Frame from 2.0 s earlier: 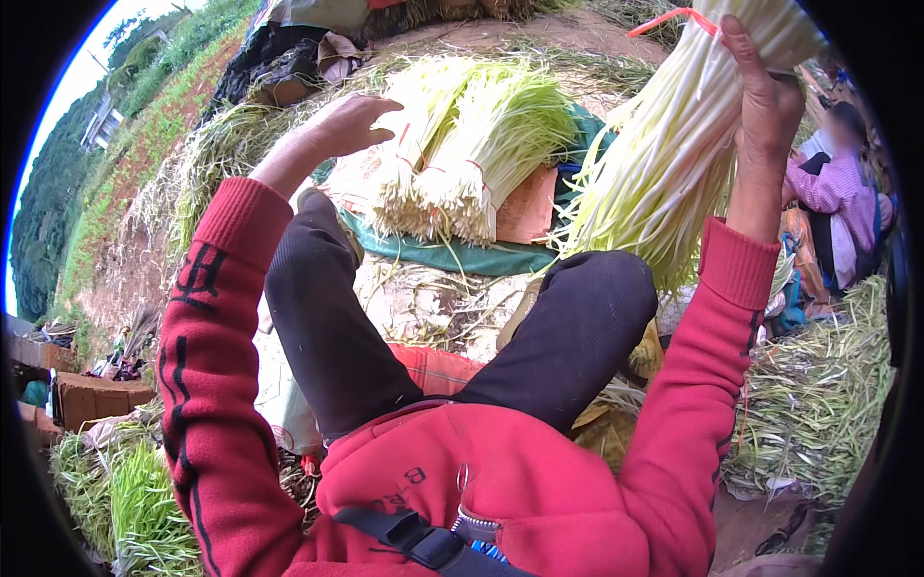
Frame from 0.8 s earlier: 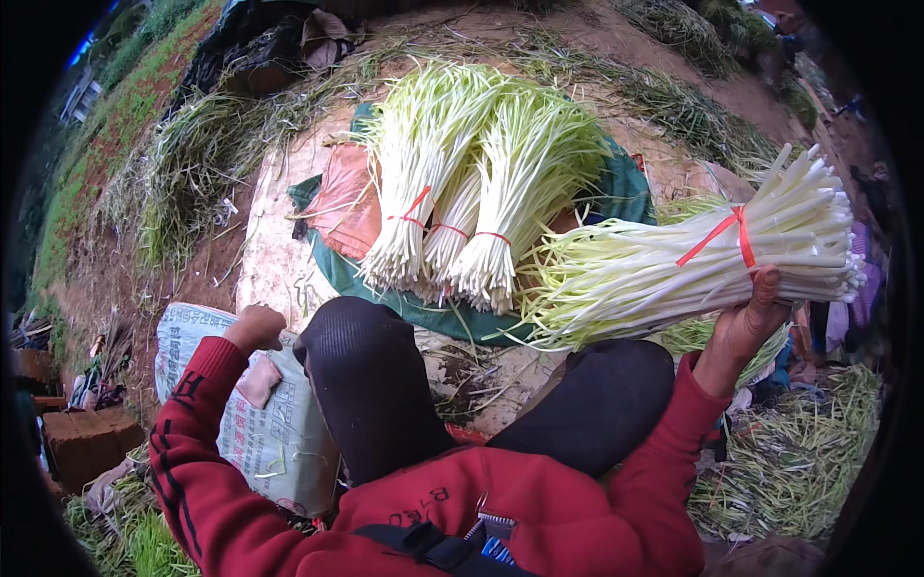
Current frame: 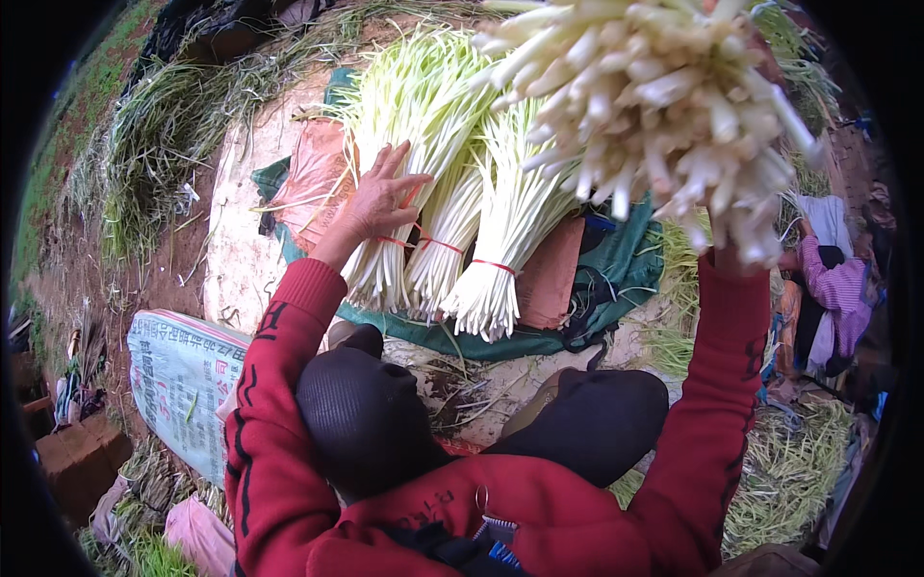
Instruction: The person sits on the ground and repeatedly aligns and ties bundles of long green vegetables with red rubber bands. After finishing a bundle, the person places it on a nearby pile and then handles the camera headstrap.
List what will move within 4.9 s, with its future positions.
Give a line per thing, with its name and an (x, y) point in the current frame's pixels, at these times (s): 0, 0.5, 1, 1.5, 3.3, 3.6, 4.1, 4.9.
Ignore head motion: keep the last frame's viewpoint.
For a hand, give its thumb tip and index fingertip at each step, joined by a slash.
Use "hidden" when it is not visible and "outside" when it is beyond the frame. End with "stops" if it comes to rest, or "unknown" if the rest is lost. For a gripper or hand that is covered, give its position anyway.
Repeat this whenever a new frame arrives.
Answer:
chive bundle with red tie: (650, 94) (462, 170) (472, 151) stops
black tie strap: (585, 310) (585, 310) (585, 310) (577, 307) (704, 456) (721, 474) (732, 465) (747, 460)
left hand: (402, 217)/(419, 180) (396, 191)/(405, 154) (460, 215)/(467, 172) (310, 233)/(302, 210) (706, 322)/(742, 277) (754, 339)/(774, 307) (707, 305)/(719, 287) (758, 281)/(760, 270)
right hand: (652, 73)/(661, 38) (452, 259)/(429, 247) (601, 226)/(603, 232) (541, 331)/(552, 317) (711, 302)/(692, 289) (730, 314)/(722, 296) (740, 322)/(739, 307) (719, 296)/(733, 266)

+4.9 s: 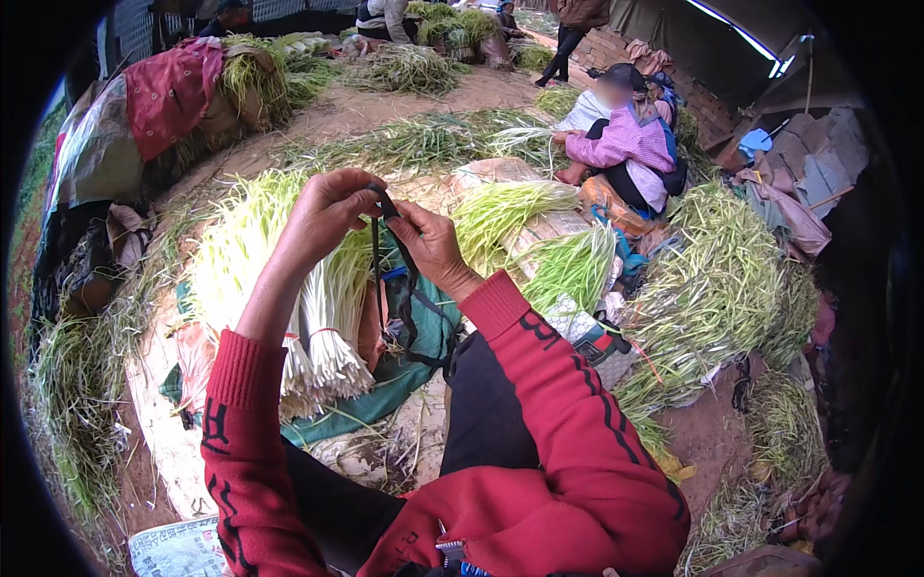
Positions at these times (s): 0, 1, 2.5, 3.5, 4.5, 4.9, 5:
black tie strap: (387, 238) (462, 218) (345, 251) (346, 257) (168, 291) (207, 254) (217, 250)
orange wrapping cloth: (195, 364) (195, 364) (195, 364) (195, 364) (195, 364) (216, 373) (214, 377)
left hand: (373, 192)/(383, 187) (380, 296)/(375, 295) (343, 205)/(345, 214) (158, 328)/(160, 324) (158, 376)/(143, 386) (203, 391)/(191, 392) (201, 397)/(190, 400)
right hand: (388, 220)/(385, 202) (492, 172)/(475, 173) (339, 233)/(341, 238) (365, 165)/(358, 176) (183, 193)/(183, 203) (215, 152)/(203, 160) (226, 144)/(213, 152)

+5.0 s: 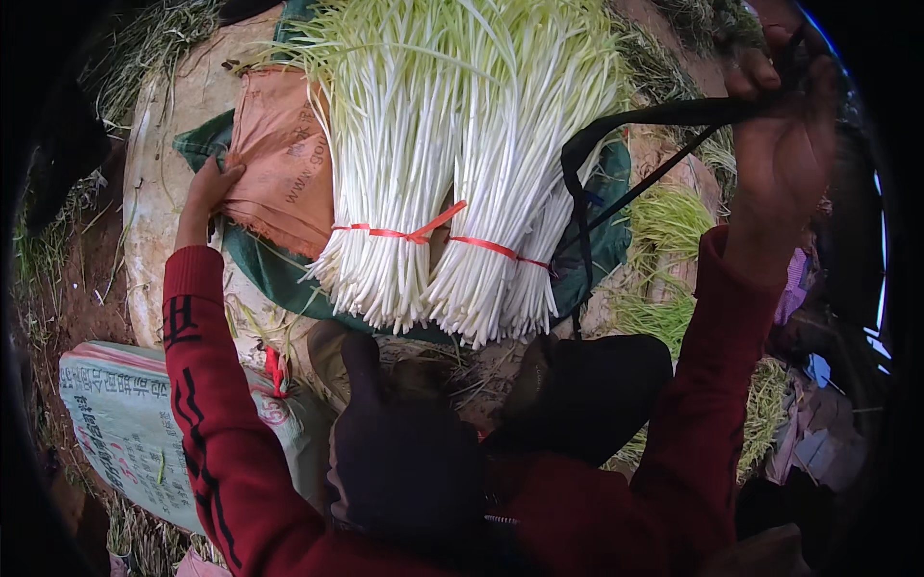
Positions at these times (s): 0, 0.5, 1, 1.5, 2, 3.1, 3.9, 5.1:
black tie strap: (650, 115) (751, 198) (617, 161) (492, 163) (489, 160) (487, 159) (485, 146) (580, 197)
orange wrapping cloth: (282, 159) (338, 146) (339, 138) (336, 201) (299, 142) (351, 158) (394, 173) (394, 173)
left hand: (239, 165)/(218, 159) (277, 150)/(277, 127) (301, 161)/(298, 127) (331, 271)/(318, 230) (265, 202)/(280, 181) (288, 221)/(271, 178) (474, 64)/(449, 33) (634, 278)/(623, 277)
right hand: (835, 88)/(809, 43) (875, 230)/(873, 199) (694, 10)/outside (312, 105)/(312, 105) (314, 168)/(321, 180) (556, 133)/(552, 125) (488, 118)/(463, 155) (469, 248)/(474, 214)

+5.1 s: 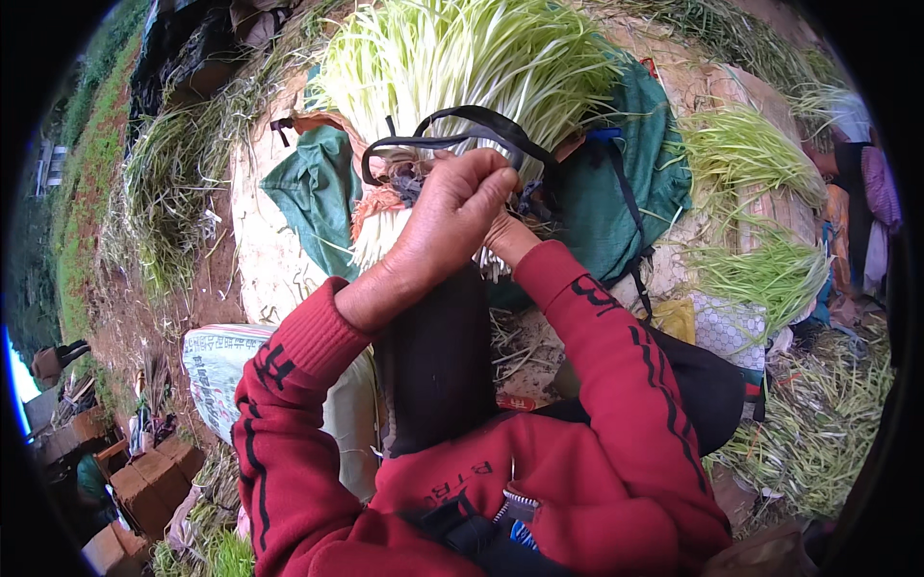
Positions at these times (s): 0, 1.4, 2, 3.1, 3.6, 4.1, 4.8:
black tie strap: (469, 123) (459, 125) (495, 131) (490, 135) (487, 136) (452, 157) (479, 128)
left hand: (499, 164)/(505, 172) (422, 206)/(410, 170) (444, 197)/(447, 172) (442, 212)/(455, 197) (440, 212)/(454, 194) (438, 210)/(452, 191) (435, 213)/(441, 189)
right hand: (425, 202)/(425, 175) (474, 164)/(499, 200) (580, 174)/(582, 208) (481, 190)/(488, 185) (479, 212)/(488, 199) (437, 149)/(448, 147) (323, 152)/(334, 152)

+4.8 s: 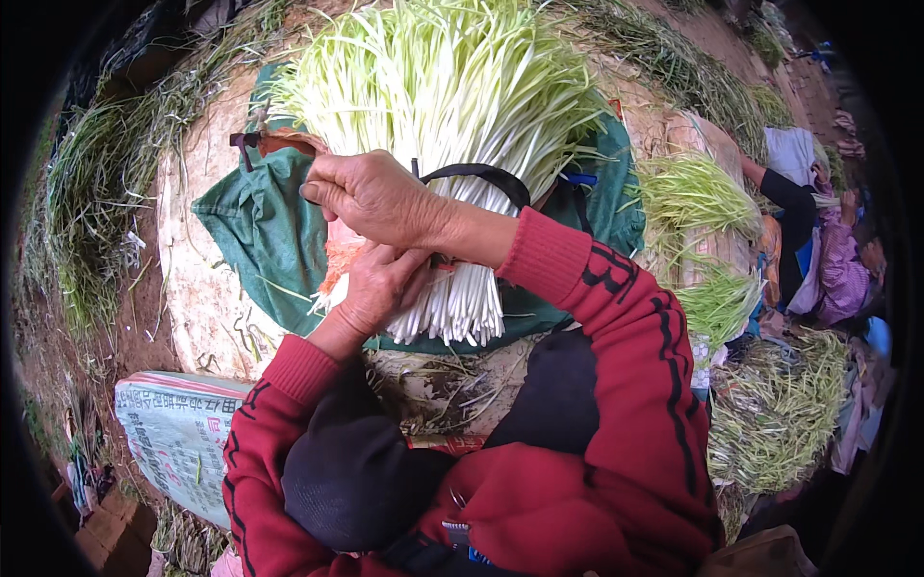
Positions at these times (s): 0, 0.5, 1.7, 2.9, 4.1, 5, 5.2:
black tie strap: (469, 173) (429, 215) stops
black tie strap: (582, 209) (591, 246) (718, 197) outside (446, 133) (402, 155) (360, 117)
orange wrapping cloth: (339, 238) (339, 238) (339, 238) (339, 238) (339, 222) (341, 196) (358, 150)
left hand: (421, 270)/(433, 245) (510, 276)/(511, 269) (581, 182)/(597, 162) (239, 168)/(252, 166) (288, 138)/(301, 134) (244, 124)/(240, 117) (200, 75)/(192, 69)
right hand: (306, 198)/(317, 196) (605, 165)/(600, 176) (835, 202)/(821, 127) outside (295, 138)/(293, 128) (508, 162)/(498, 139) (449, 103)/(448, 103)

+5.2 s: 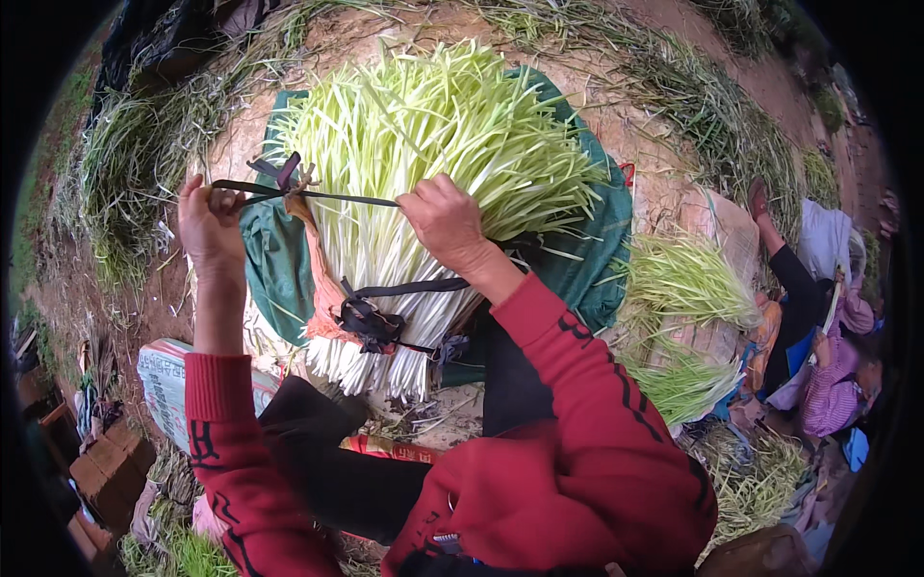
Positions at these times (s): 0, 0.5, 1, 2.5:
black tie strap: (346, 198) (255, 145) (296, 158) (468, 125)
orange wrapping cloth: (321, 274) (324, 255) (321, 248) hidden
left hand: (199, 182)/(193, 168) (129, 127)/(107, 74) (388, 239)/(346, 225) (442, 140)/(448, 172)
right hand: (415, 211)/(414, 210) (326, 193)/(320, 172) (315, 140)/(318, 172) (494, 22)/(452, 10)

